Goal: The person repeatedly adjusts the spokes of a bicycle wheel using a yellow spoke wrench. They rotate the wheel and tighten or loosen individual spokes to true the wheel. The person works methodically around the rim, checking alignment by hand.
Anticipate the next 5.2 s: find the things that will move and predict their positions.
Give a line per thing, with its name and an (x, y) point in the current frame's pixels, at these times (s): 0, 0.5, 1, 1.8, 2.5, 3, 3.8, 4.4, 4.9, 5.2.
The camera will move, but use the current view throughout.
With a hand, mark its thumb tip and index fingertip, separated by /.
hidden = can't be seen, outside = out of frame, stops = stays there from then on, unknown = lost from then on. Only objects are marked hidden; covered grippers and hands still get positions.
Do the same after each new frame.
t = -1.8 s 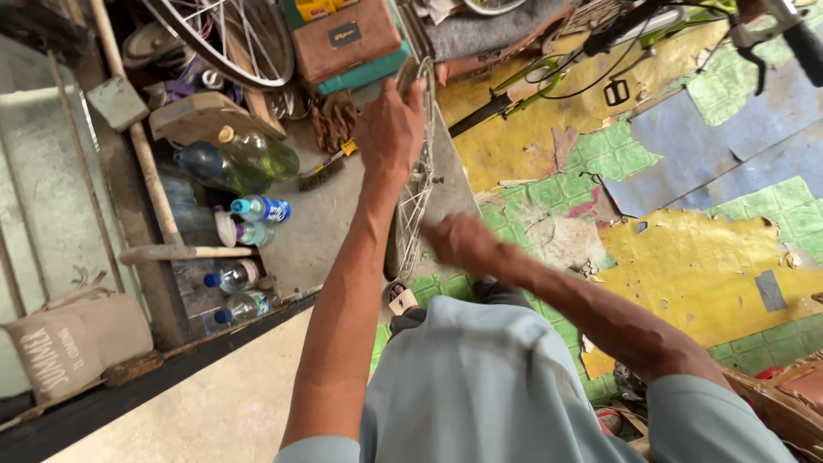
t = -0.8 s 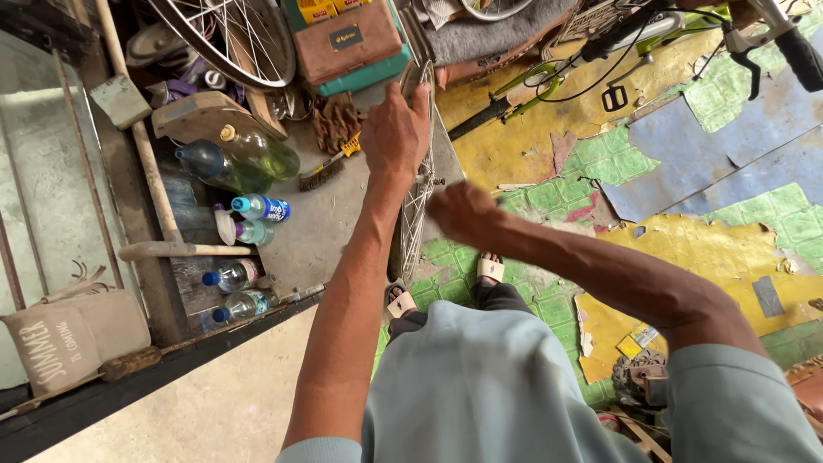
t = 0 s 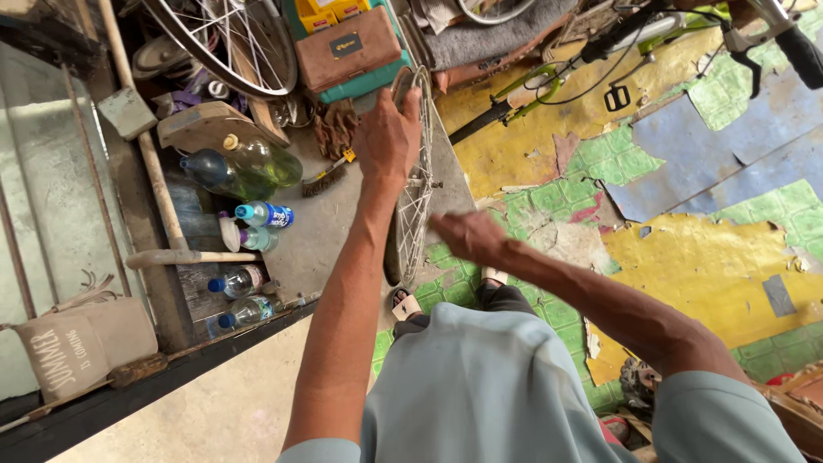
small spoked bicycle wheel without tire: (410, 184) (408, 181) (409, 181) (395, 187) (391, 187) (390, 183) (403, 179) stops
yellow-handled blade tool: hidden (412, 254) (418, 228) (413, 234) (391, 228) (406, 210) (428, 185) (436, 185) (437, 185) (412, 177)
left hand: (416, 91)/(395, 101) (409, 86)/(388, 96) (408, 85)/(386, 94) (389, 211)/(370, 199) (367, 146)/(326, 144) (365, 137)/(329, 130) (387, 123)/(347, 117) (385, 124)/(344, 117) (380, 122)/(343, 112) (400, 105)/(373, 95)
right hand: (439, 226)/(441, 225) (415, 256)/(421, 259) (415, 237)/(419, 239) (410, 240)/(417, 237) (396, 240)/(398, 235) (406, 212)/(405, 217) (424, 192)/(423, 211) (431, 190)/(431, 201) (435, 188)/(437, 196) (427, 180)/(415, 170)

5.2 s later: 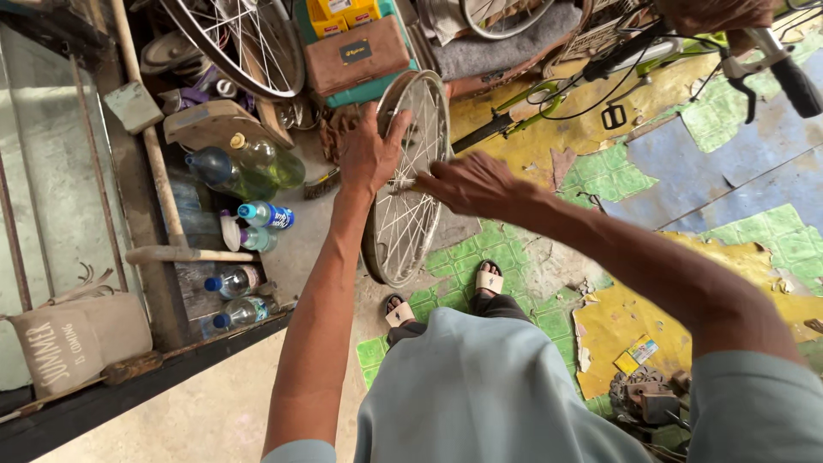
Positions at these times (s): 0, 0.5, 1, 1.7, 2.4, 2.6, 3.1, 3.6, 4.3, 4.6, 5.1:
small spoked bicycle wheel without tire: (406, 181) (420, 180) (425, 178) (435, 174) (433, 181) (435, 180) (435, 187) (424, 183) (421, 180) (420, 177) (416, 174)
yellow-handled blade tool: (417, 184) (430, 163) (448, 178) (456, 166) (463, 174) (451, 170) (453, 179) (432, 199) (410, 239) (413, 236) (421, 199)
left hand: (408, 112)/(381, 102) (425, 103)/(425, 96) (425, 102)/(425, 110) (432, 92)/(426, 87) (441, 109)/(444, 92) (447, 113)/(448, 108) (449, 126)/(451, 117) (426, 127)/(426, 116) (412, 110)/(412, 113) (408, 105)/(407, 105) (407, 99)/(410, 109)
right hand: (431, 187)/(420, 177) (442, 169)/(432, 164) (461, 177)/(457, 173) (468, 172)/(461, 162) (468, 179)/(462, 173) (465, 177)/(464, 173) (460, 182)/(462, 178) (431, 200)/(428, 215) (404, 204)/(400, 224) (406, 200)/(403, 221) (411, 203)/(412, 215)

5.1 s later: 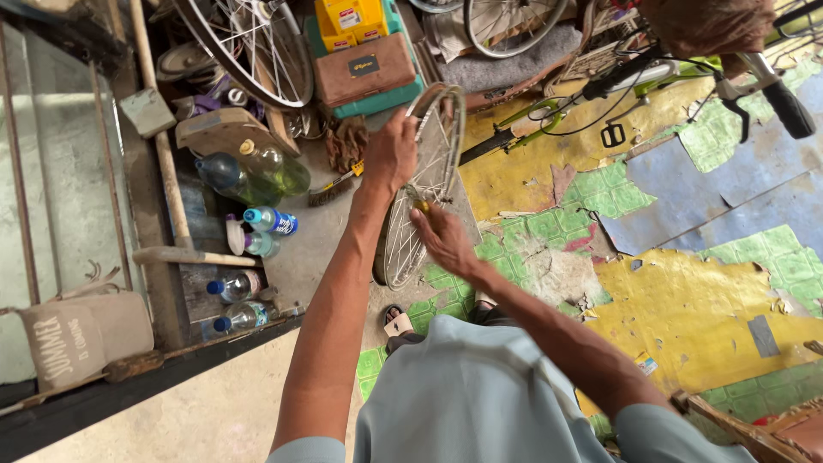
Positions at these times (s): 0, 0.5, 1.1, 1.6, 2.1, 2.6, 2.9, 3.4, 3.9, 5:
small spoked bicycle wheel without tire: (419, 184) (440, 189) (443, 189) (449, 191) (456, 200) (459, 201) (452, 202) (437, 201) (446, 203) (446, 194)
yellow-handled blade tool: (423, 208) (454, 185) (470, 187) hidden hidden hidden (479, 206) (462, 221) (472, 228) (475, 202)
left hand: (412, 112)/(415, 121) (462, 126)/(463, 122) (464, 129)/(463, 125) (469, 117)/(468, 122) (480, 118)/(468, 101) (481, 121)/(471, 104) (477, 123)/(471, 101) (439, 143)/(439, 127) (461, 148)/(457, 134) (467, 136)/(456, 151)
right hand: (414, 212)/(414, 225) (458, 183)/(463, 180) (470, 190)/(483, 194) (476, 183)/(481, 188) (496, 186)/(495, 161) (498, 178)/(504, 180) (476, 208)/(488, 211) (460, 224)/(465, 225) (470, 229)/(479, 233) (481, 206)/(486, 200)

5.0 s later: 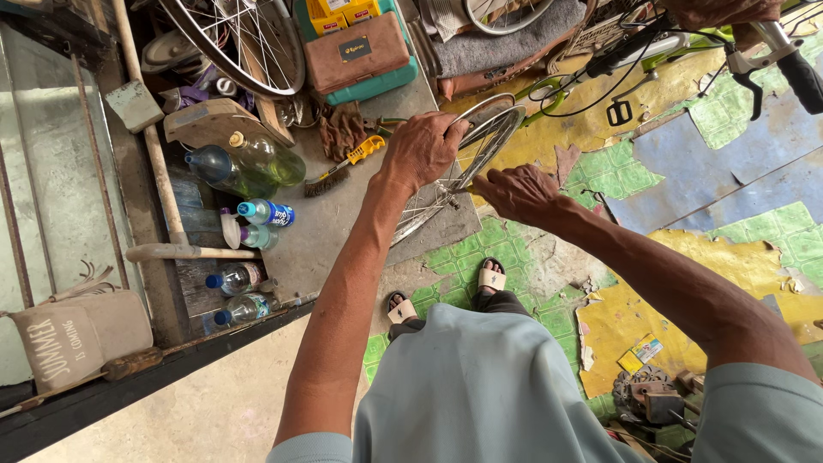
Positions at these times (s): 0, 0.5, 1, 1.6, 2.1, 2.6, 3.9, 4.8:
small spoked bicycle wheel without tire: (442, 183) (443, 182) (444, 182) (446, 183) (461, 184) (473, 193) (442, 202) (434, 202)
yellow-handled blade tool: (473, 189) (477, 188) (477, 192) (474, 196) (482, 200) hidden (451, 253) (447, 253)
left hand: (463, 121)/(452, 137) (464, 112)/(456, 134) (465, 112)/(458, 135) (467, 110)/(460, 132) (482, 115)/(477, 127) (504, 126)/(493, 122) (442, 152)/(440, 156) (425, 158)/(424, 161)
right hand: (480, 193)/(485, 187) (489, 193)/(488, 187) (484, 199)/(490, 192) (477, 204)/(485, 208) (487, 208)/(486, 197) (492, 217)/(495, 216) (452, 228)/(445, 242) (446, 227)/(442, 242)

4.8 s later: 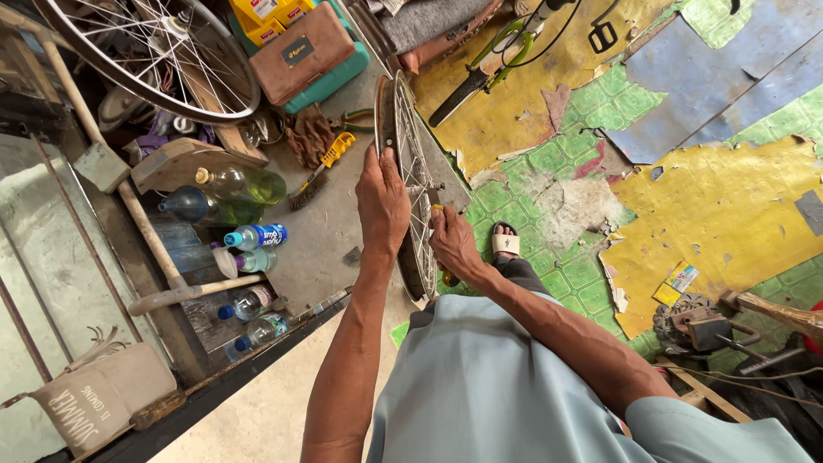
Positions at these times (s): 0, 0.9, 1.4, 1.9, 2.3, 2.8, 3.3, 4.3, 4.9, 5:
yellow-handled blade tool: (441, 234) (448, 216) (445, 212) (444, 202) (448, 193) (445, 200) (446, 206) (433, 213) (425, 191) (430, 186)
left hand: (387, 148)/(389, 150) (376, 150)/(382, 158) (375, 147)/(381, 159) (376, 142)/(383, 155) (375, 143)/(385, 154) (373, 140)/(383, 152) (374, 141)/(385, 154) (367, 149)/(379, 160) (369, 148)/(377, 161) (373, 146)/(376, 158)
right hand: (434, 209)/(435, 224) (441, 212)/(440, 226) (443, 211)/(444, 215) (440, 202)/(447, 207) (447, 198)/(458, 202) (446, 200)/(455, 205) (445, 202)/(448, 218) (432, 212)/(436, 221) (424, 194)/(437, 195) (426, 191)/(438, 188)

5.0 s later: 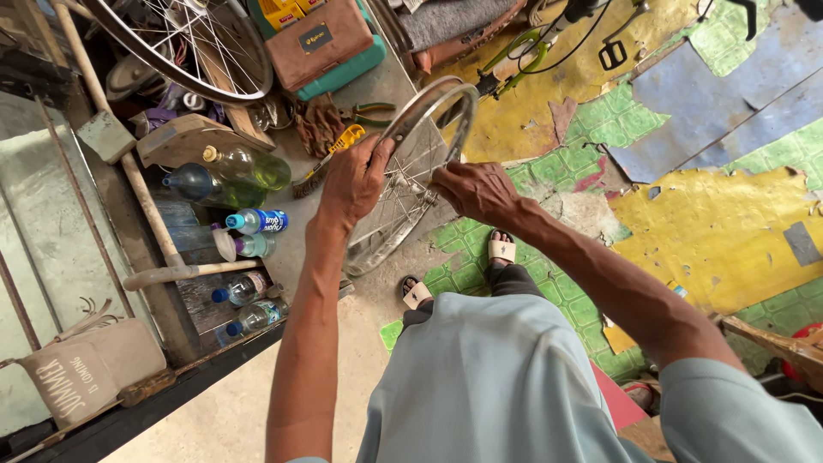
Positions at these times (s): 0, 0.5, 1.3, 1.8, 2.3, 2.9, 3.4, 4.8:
yellow-handled blade tool: (437, 184) (460, 186) (445, 131) (444, 147) (442, 155) (434, 153) (433, 150) (436, 144)
left hand: (387, 138)/(387, 150) (402, 145)/(398, 143) (487, 314)/(487, 309) (504, 350)/(507, 347) (480, 348)/(486, 351) (491, 373)/(491, 369) (472, 346)/(470, 347) (377, 130)/(374, 129)
right hand: (433, 189)/(444, 187) (447, 195)/(454, 191) (429, 147)/(435, 113) (426, 160)/(432, 127) (422, 167)/(424, 132) (412, 163)/(416, 129) (412, 162)/(416, 127) (419, 153)/(427, 118)

